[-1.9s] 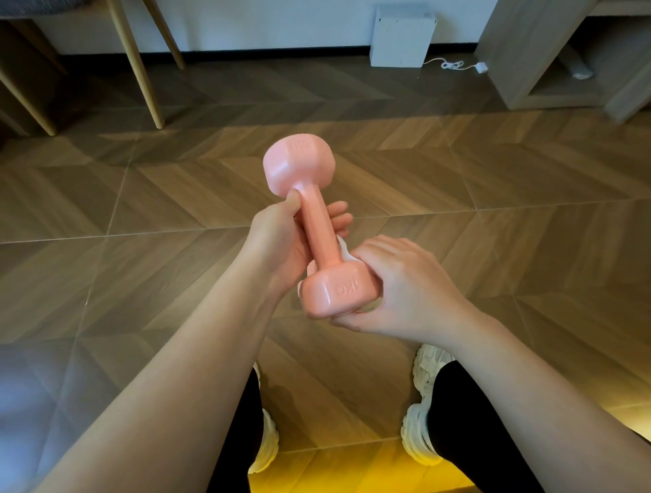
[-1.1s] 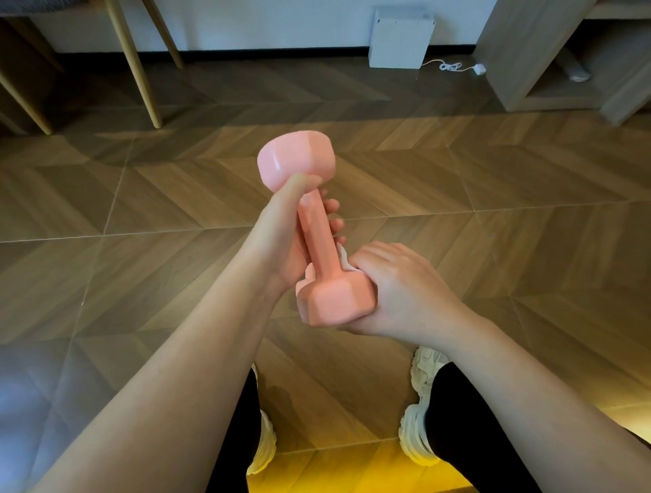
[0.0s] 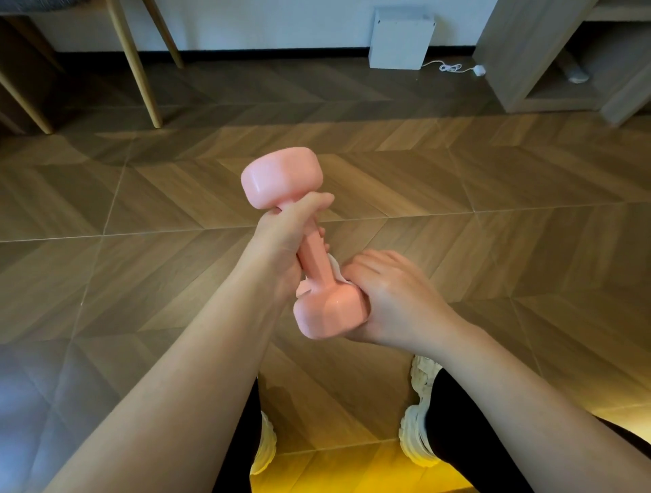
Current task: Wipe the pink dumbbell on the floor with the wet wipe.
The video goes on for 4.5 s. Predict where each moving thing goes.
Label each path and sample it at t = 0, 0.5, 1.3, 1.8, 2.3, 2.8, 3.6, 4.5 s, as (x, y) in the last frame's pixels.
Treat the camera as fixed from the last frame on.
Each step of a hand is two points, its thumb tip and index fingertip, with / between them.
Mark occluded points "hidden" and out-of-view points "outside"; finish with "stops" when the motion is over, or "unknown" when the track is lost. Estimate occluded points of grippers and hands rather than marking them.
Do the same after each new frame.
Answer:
pink dumbbell: (309, 246) (300, 247) (301, 256) (313, 251) (314, 265) (312, 267) (333, 270) (339, 258)
white wet wipe: (338, 271) (348, 285) (386, 270) (369, 228) (375, 217) (371, 211) (380, 208) (392, 204)
left hand: (330, 196)/(318, 204) (328, 197)/(311, 206) (339, 225)/(319, 237) (342, 266)/(333, 258) (342, 263)/(332, 263) (346, 264)/(338, 261) (391, 279)/(382, 264) (370, 230)/(350, 274)
right hand: (335, 321)/(343, 289) (356, 304)/(331, 282) (397, 260)/(367, 247) (383, 253)/(364, 218) (388, 244)/(363, 222) (384, 235)/(353, 231) (393, 227)/(360, 223) (411, 229)/(391, 255)

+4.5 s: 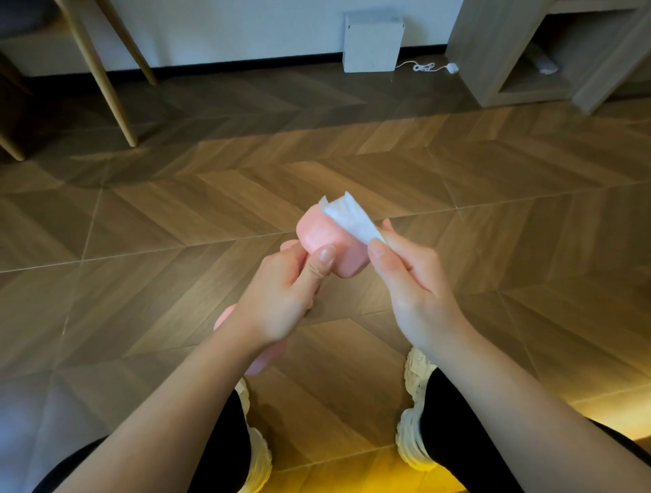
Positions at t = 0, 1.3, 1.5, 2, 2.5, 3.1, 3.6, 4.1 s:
pink dumbbell: (303, 274) (304, 267) (306, 272) (309, 284) (306, 283) (298, 272) (290, 281) (290, 304)
white wet wipe: (351, 217) (367, 211) (369, 210) (354, 212) (342, 224) (361, 219) (355, 224) hidden
left hand: (329, 245)/(318, 289) (314, 223)/(306, 287) (322, 233)/(308, 294) (341, 258)/(313, 302) (328, 243)/(321, 294) (312, 222)/(304, 283) (334, 269)/(311, 291) (336, 308)/(311, 283)
right hand: (372, 240)/(354, 268) (379, 225)/(350, 242) (382, 223)/(350, 236) (375, 229)/(341, 235) (363, 239)/(334, 251) (374, 235)/(354, 263) (359, 235)/(342, 259) (322, 290)/(324, 299)

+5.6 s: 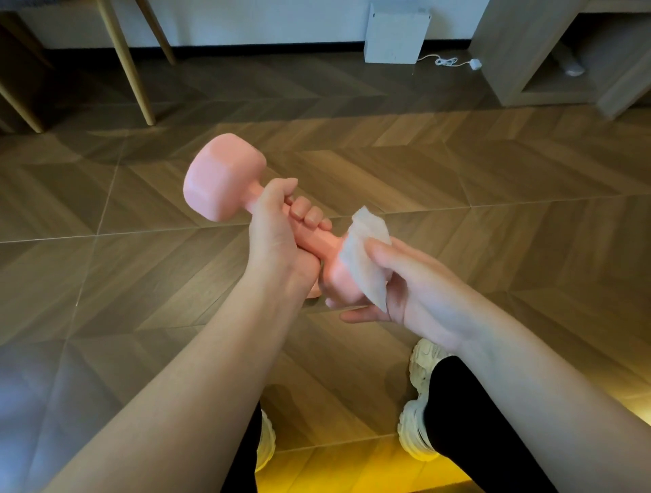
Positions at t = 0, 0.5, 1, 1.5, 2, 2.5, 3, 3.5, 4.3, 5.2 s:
white wet wipe: (367, 254) (370, 260) (376, 267) (374, 262) (367, 264) (374, 264) (369, 268) (367, 271) (372, 261) (375, 269)
left hand: (301, 184)/(288, 204) (307, 188)/(291, 209) (296, 183)/(279, 203) (300, 174)/(289, 195) (287, 182)/(276, 204) (281, 182)/(276, 207) (280, 183)/(274, 207) (285, 183)/(276, 205) (289, 173)/(281, 196) (296, 185)/(285, 204)
right hand: (358, 242)/(338, 246) (346, 257)/(330, 251) (349, 254)/(327, 239) (335, 270)/(335, 237) (341, 246)/(326, 244) (352, 231)/(327, 248) (345, 240)/(323, 249) (332, 259)/(322, 249) (356, 237)/(320, 253) (354, 245)/(328, 253)

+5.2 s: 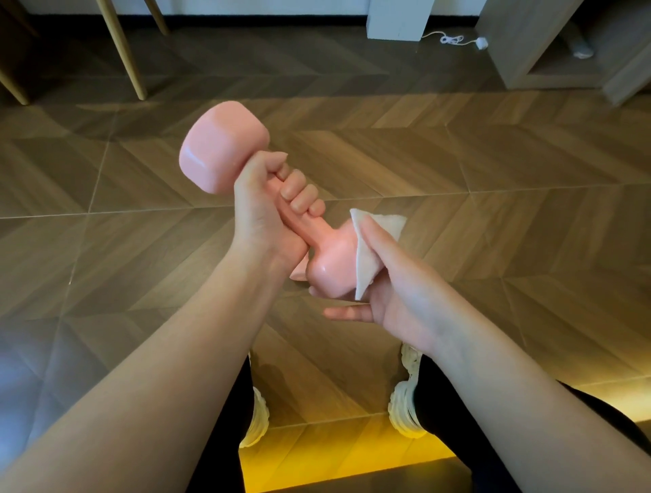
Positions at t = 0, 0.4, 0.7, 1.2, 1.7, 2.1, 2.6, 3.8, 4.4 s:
pink dumbbell: (288, 208) (288, 217) (279, 210) (280, 220) (277, 212) (281, 219) (282, 220) (282, 215) (287, 218)
white wet wipe: (369, 250) (356, 254) (352, 260) (342, 264) (354, 252) (361, 257) (344, 269) stops
left hand: (290, 161)/(278, 181) (284, 164)/(273, 183) (280, 159)/(272, 179) (277, 173)/(266, 188) (277, 164)/(270, 183) (285, 175)/(272, 188) (286, 174)/(276, 188) (288, 168)/(277, 181) (290, 167)/(281, 182)
right hand: (348, 224)/(322, 233) (335, 233)/(335, 221) (325, 255)/(325, 228) (315, 274)/(329, 232) (337, 232)/(306, 242) (349, 222)/(320, 246) (307, 273)/(337, 223) (312, 272)/(330, 233) (317, 273)/(328, 237)

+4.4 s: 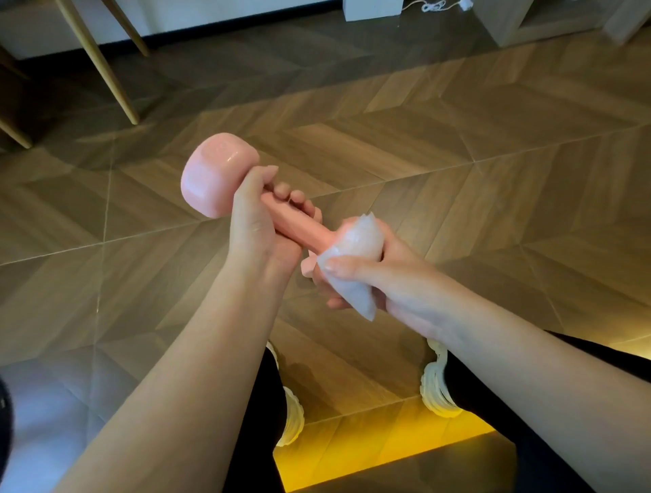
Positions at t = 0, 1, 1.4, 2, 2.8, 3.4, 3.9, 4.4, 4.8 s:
pink dumbbell: (287, 219) (287, 214) (277, 214) (302, 217) (295, 234) (290, 220) (297, 221) stops
white wet wipe: (354, 259) (349, 262) (360, 253) (369, 272) (344, 271) (346, 266) (353, 267) (346, 274) (346, 264)
left hand: (282, 167)/(275, 184) (284, 159)/(273, 176) (273, 161)/(256, 181) (314, 169)/(294, 189) (310, 193)/(290, 202) (306, 169)/(293, 185) (315, 170)/(297, 188) (319, 177)/(309, 191) (312, 174)/(296, 194)
right hand: (324, 269)/(331, 231) (322, 265)/(332, 229) (340, 231)/(317, 234) (342, 222)/(372, 197) (338, 321)/(321, 272) (339, 290)/(329, 256) (334, 300)/(335, 262) (330, 296)/(336, 261) (318, 310)/(326, 268)

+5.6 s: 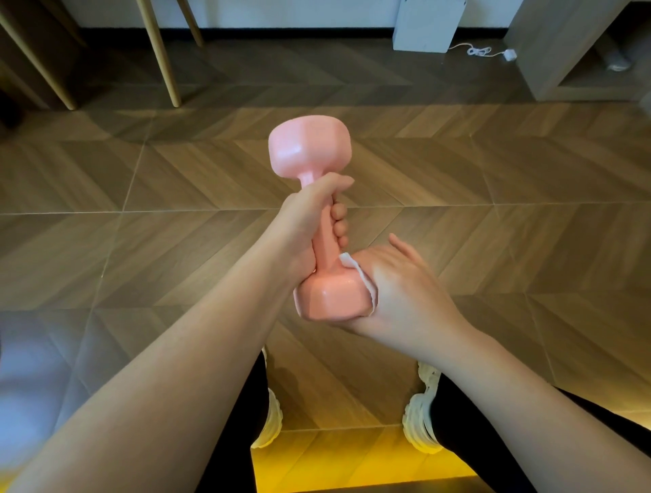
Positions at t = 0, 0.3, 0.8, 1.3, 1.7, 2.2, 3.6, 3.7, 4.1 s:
pink dumbbell: (322, 224) (325, 230) (333, 231) (336, 226) (322, 226) (324, 225) (341, 215) stops
white wet wipe: (362, 278) (362, 292) (363, 293) (370, 285) (364, 288) (363, 287) (373, 280) stops
left hand: (355, 187)/(337, 200) (354, 192)/(342, 204) (351, 201)/(343, 208) (354, 190)/(343, 199) (353, 190)/(342, 198) (358, 187)/(345, 199) (336, 179)/(355, 198) (353, 178)/(362, 203) (342, 181)/(358, 204)
right hand: (325, 318)/(339, 269) (329, 317)/(352, 275) (332, 308)/(368, 276) (337, 292)/(369, 269) (338, 289)/(359, 273) (343, 302)/(355, 276) (338, 299)/(362, 259) (345, 299)/(366, 268) (340, 299)/(365, 268)

